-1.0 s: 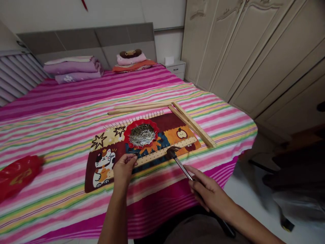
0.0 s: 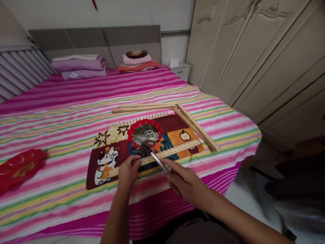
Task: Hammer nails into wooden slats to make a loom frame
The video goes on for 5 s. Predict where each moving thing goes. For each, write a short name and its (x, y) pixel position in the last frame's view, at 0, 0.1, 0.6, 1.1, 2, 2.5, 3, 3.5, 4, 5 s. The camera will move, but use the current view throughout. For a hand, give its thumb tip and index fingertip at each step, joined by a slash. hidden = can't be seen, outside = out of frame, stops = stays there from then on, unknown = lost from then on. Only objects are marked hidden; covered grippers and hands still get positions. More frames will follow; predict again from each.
claw hammer with steel shaft: (165, 168) (175, 168) (187, 176) (184, 178) (170, 176) (150, 170) (192, 173) (192, 174) (188, 178) (186, 180)
left hand: (141, 159)/(140, 158) (137, 156)/(138, 154) (133, 152)/(135, 154) (133, 160)/(130, 159) (136, 160)/(135, 161) (136, 161)/(136, 164) (134, 145)/(136, 144) (133, 141)/(134, 143) (119, 166)/(119, 168) (129, 162)/(129, 163)
right hand: (168, 174)/(158, 159) (177, 173)/(168, 158) (188, 178)/(180, 164) (184, 181)/(177, 167) (171, 181)/(162, 168) (153, 174)/(142, 163) (192, 175)/(186, 163) (192, 176)/(186, 164) (188, 181)/(182, 167) (185, 184)/(178, 170)

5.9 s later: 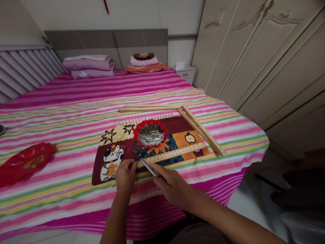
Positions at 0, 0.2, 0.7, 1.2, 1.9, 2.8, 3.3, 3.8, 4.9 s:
claw hammer with steel shaft: (153, 174) (171, 172) (197, 174) (197, 176) (191, 181) (168, 178) (147, 172) (193, 175) (195, 183)
left hand: (136, 161)/(136, 165) (137, 162)/(136, 161) (144, 138)/(139, 141) (144, 136)/(143, 139) (125, 158)/(124, 158) (132, 161)/(131, 162) (133, 163)/(132, 163) (136, 147)/(137, 145) (124, 156)/(121, 152)
right hand: (156, 178)/(144, 164) (174, 179)/(164, 164) (197, 176)/(190, 164) (196, 178)/(190, 165) (191, 184)/(185, 169) (169, 183)/(160, 168) (149, 176)/(137, 164) (193, 178)/(186, 164) (194, 185)/(186, 170)

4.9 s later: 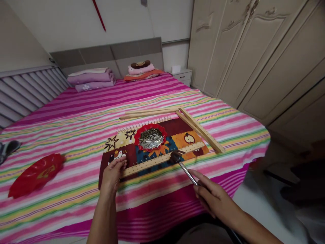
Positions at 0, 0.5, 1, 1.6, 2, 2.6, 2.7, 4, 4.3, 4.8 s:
claw hammer with steel shaft: (194, 182) (191, 185) (178, 181) (162, 178) (144, 175) (188, 186) (195, 183) (195, 184) stops
small steel nail: hidden hidden hidden hidden hidden hidden hidden (133, 143) (137, 139) (122, 154)
left hand: (126, 161)/(124, 157) (127, 164)/(126, 162) (130, 165)/(128, 165) (131, 167)/(131, 168) (131, 168)/(131, 171) (129, 157)/(129, 155) (137, 148)/(139, 147) (131, 141)/(129, 139) (137, 137)/(135, 135) (118, 152)/(117, 150)

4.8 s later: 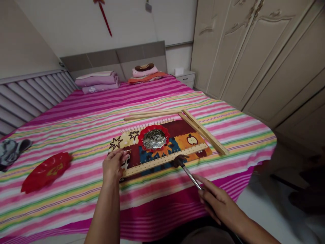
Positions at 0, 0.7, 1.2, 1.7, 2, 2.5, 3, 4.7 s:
claw hammer with steel shaft: (199, 187) (196, 187) (191, 188) (167, 182) (150, 177) (155, 180) (188, 198) (211, 193)
wooden slat with rows of holes: (165, 159) (165, 159) (165, 160) (164, 161) (166, 160) (166, 160) (168, 156) (182, 151)
small steel nail: (126, 154) (123, 165) (129, 168) (131, 169) (132, 169) (135, 169) hidden hidden
left hand: (123, 151)/(122, 150) (124, 164)/(123, 164) (130, 167)/(129, 167) (131, 168)/(131, 169) (131, 169)/(132, 169) (131, 169)/(131, 168) (138, 171)/(135, 167) unknown
right hand: (197, 188)/(191, 175) (193, 189)/(188, 176) (187, 192)/(182, 176) unknown

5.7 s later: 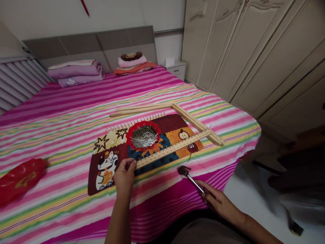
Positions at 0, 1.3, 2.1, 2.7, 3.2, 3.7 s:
claw hammer with steel shaft: (201, 190) (188, 173) (199, 173) (194, 179) (195, 180) (181, 178)
small steel nail: hidden hidden (139, 138) (128, 160) (131, 163) (133, 163)
left hand: (136, 160)/(134, 161) (134, 161)/(134, 158) (139, 138)/(139, 139) (126, 159)/(122, 158) (130, 161)/(129, 161) (131, 162)/(131, 162)
right hand: (201, 192)/(192, 181) (188, 177)/(181, 163) (199, 175)/(193, 162) (193, 182)/(187, 167) (194, 182)/(187, 167) (180, 181)/(173, 166)

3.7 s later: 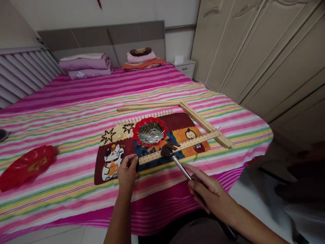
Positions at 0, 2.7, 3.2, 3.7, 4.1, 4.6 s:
claw hammer with steel shaft: (188, 176) (197, 187) (197, 188) (202, 189) (212, 182) (211, 179)
wooden slat with rows of holes: (179, 147) (162, 147) stops
right hand: (188, 179)/(180, 164) (205, 197)/(193, 183) (204, 196)/(192, 183) (210, 197)/(198, 183) (216, 188)/(205, 174) (215, 186)/(205, 174)

